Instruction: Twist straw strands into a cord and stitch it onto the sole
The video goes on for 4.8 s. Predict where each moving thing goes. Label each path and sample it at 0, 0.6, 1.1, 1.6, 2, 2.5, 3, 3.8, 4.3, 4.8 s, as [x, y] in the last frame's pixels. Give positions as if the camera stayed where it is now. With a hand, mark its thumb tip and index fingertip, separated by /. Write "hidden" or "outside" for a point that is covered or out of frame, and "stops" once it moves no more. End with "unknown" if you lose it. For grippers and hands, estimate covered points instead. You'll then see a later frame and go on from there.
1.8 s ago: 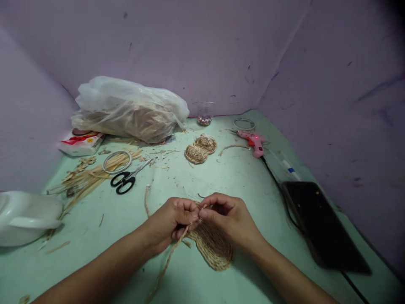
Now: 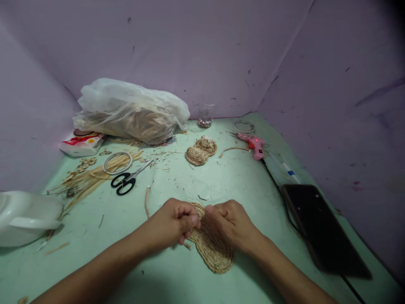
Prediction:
thin twisted straw cord: [174, 238] [203, 209] [190, 185] stops
thicker twisted straw cord with taped end: [147, 209] [147, 209] [147, 209] [136, 206] [163, 251] [165, 258] [167, 262] [164, 258] [166, 253] [167, 253]
small piece of white tape: [181, 240] [181, 240] [181, 240] [191, 223] [197, 211] [198, 215] hidden hidden hidden [202, 216]
left hand: [202, 219]/[197, 230] [198, 218]/[191, 231] [168, 225]/[174, 230] [161, 238]/[168, 243] [192, 225]/[189, 228] [200, 223]/[195, 227] [197, 221]/[196, 227] [202, 220]/[196, 227] [203, 219]/[196, 232] [205, 226]/[199, 228]
right hand: [209, 206]/[218, 234] [213, 200]/[224, 221] [221, 186]/[218, 196] [248, 174]/[240, 186] [202, 209]/[199, 205] [197, 209]/[201, 214] [196, 214]/[200, 220] [198, 215]/[200, 222] [200, 211]/[203, 216] [204, 206]/[203, 199]

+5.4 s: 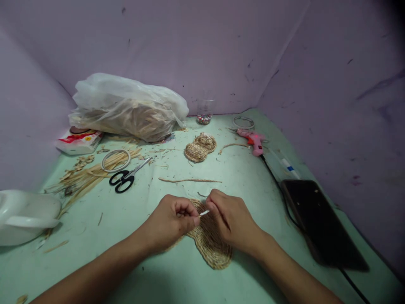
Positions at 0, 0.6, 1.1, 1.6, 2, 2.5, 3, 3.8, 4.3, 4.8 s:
thicker twisted straw cord with taped end: [172, 246] [165, 248] [175, 246] [189, 251] [225, 252] [223, 262] [221, 266] [229, 272] [228, 274] [234, 275]
small piece of white tape: [204, 214] [199, 210] [205, 201] [197, 198] [199, 204] [197, 207] [197, 208] [195, 208] [196, 209] [197, 212]
left hand: [203, 222]/[197, 225] [199, 216]/[194, 219] [205, 215]/[198, 219] [202, 209]/[196, 213] [199, 214]/[199, 214] [202, 212]/[197, 216] [202, 214]/[199, 216] [197, 214]/[194, 219] [194, 215]/[195, 218] [191, 221]/[193, 222]
right hand: [209, 203]/[208, 213] [209, 209]/[201, 195] [202, 204]/[205, 211] [196, 217]/[194, 199] [198, 210]/[200, 207] [195, 213]/[200, 213] [197, 213]/[199, 214] [196, 213]/[194, 213] [198, 217]/[194, 218] [204, 216]/[204, 219]

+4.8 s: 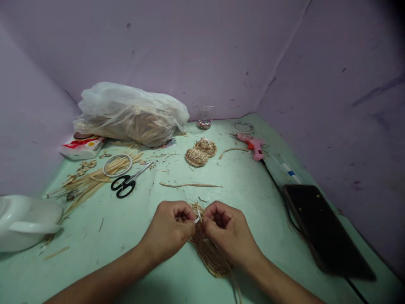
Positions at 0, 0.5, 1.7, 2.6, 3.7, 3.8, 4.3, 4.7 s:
thicker twisted straw cord with taped end: [235, 283] [238, 281] [237, 302] [248, 286] [241, 286] [239, 283] [241, 278] [239, 300]
small piece of white tape: [198, 218] [197, 223] [196, 219] [196, 228] [196, 208] [192, 208] [169, 211] [169, 211]
left hand: [192, 226]/[194, 227] [202, 214]/[198, 224] [200, 209]/[200, 218] [189, 221]/[200, 226] [187, 208]/[194, 212] [182, 204]/[188, 207] [156, 175]/[148, 172] [199, 204]/[184, 231]
right hand: [205, 222]/[205, 225] [199, 223]/[204, 225] [200, 224]/[194, 220] [200, 238]/[203, 245] [205, 213]/[208, 222] [205, 214]/[208, 221] [202, 215]/[204, 222] [203, 224]/[198, 228]

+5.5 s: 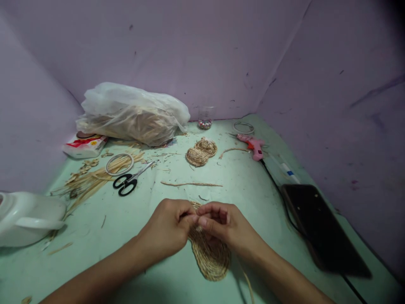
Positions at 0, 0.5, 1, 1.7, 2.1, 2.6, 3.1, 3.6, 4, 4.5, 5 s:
thicker twisted straw cord with taped end: [247, 279] [247, 277] [236, 263] [230, 245] [230, 245] [231, 247] [231, 249] [237, 248] [241, 247] [246, 259] [243, 262]
black-handled scissors: [132, 178] [132, 178] [132, 178] [132, 178] [132, 178] [132, 178] [135, 177] [151, 168] [175, 201] [194, 216] [192, 223]
left hand: [196, 217]/[195, 228] [193, 215]/[184, 230] [145, 179]/[140, 188] [124, 179]/[120, 183] [72, 148]/[74, 154] [113, 162]/[117, 162] [127, 189]/[134, 180] [148, 175]/[150, 161] [174, 216]/[177, 212] [181, 237]/[197, 223] [173, 244]/[185, 245]
right hand: [197, 221]/[201, 223] [194, 225]/[202, 234] [202, 208]/[207, 216] [205, 202]/[207, 209] [204, 202]/[207, 211] [204, 202]/[208, 212] [203, 203]/[207, 213] [215, 194]/[210, 201] [214, 197]/[214, 201] [208, 211]/[209, 211] [210, 220]/[208, 220]

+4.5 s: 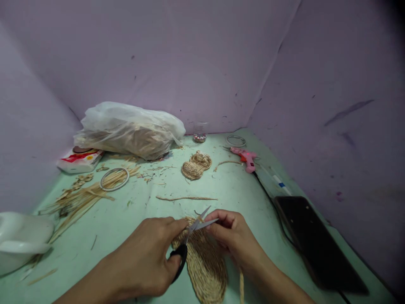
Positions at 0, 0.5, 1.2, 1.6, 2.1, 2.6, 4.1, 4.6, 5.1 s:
thicker twisted straw cord with taped end: [241, 279] [238, 283] [239, 277] [236, 285] [234, 284] [233, 296] [226, 266] [218, 264] [194, 241]
black-handled scissors: [189, 233] [187, 241] [164, 199] [177, 203] [122, 189] [117, 195] stops
left hand: [175, 257]/[192, 241] [167, 266]/[179, 267] [164, 219]/[169, 213] [175, 219]/[178, 205] [119, 197]/[118, 202] [197, 226]/[196, 234] [202, 265]/[201, 280] [188, 226]/[184, 227] [194, 241]/[192, 240]
right hand: [202, 228]/[204, 227] [205, 237]/[203, 237] [201, 224]/[202, 227] [197, 230]/[195, 231] [196, 229]/[194, 225] [192, 232]/[190, 210] [280, 219]/[266, 220] [199, 231]/[196, 243] [188, 248]/[192, 257]

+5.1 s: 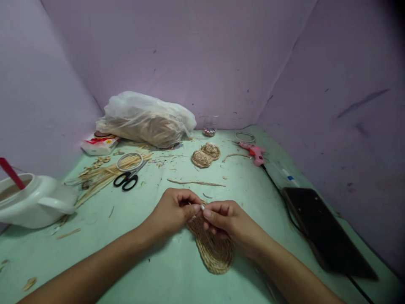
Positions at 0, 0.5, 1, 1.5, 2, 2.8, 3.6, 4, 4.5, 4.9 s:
thicker twisted straw cord with taped end: [205, 209] [205, 209] [206, 206] [203, 206] [203, 206] [208, 247] [202, 248] [203, 247] [199, 248] [193, 256]
left hand: [205, 210]/[203, 210] [206, 207]/[202, 210] [202, 201]/[200, 204] [204, 206]/[203, 207] [206, 207]/[204, 209] [203, 206]/[201, 212] [201, 215]/[203, 221] [203, 213]/[201, 216] [202, 209]/[204, 214] [199, 210]/[207, 211]
right hand: [200, 213]/[203, 223] [202, 209]/[204, 214] [203, 205]/[207, 211] [201, 207]/[205, 208] [204, 208]/[204, 208] [202, 208]/[199, 211] [202, 212]/[200, 216] [204, 213]/[202, 217] stops

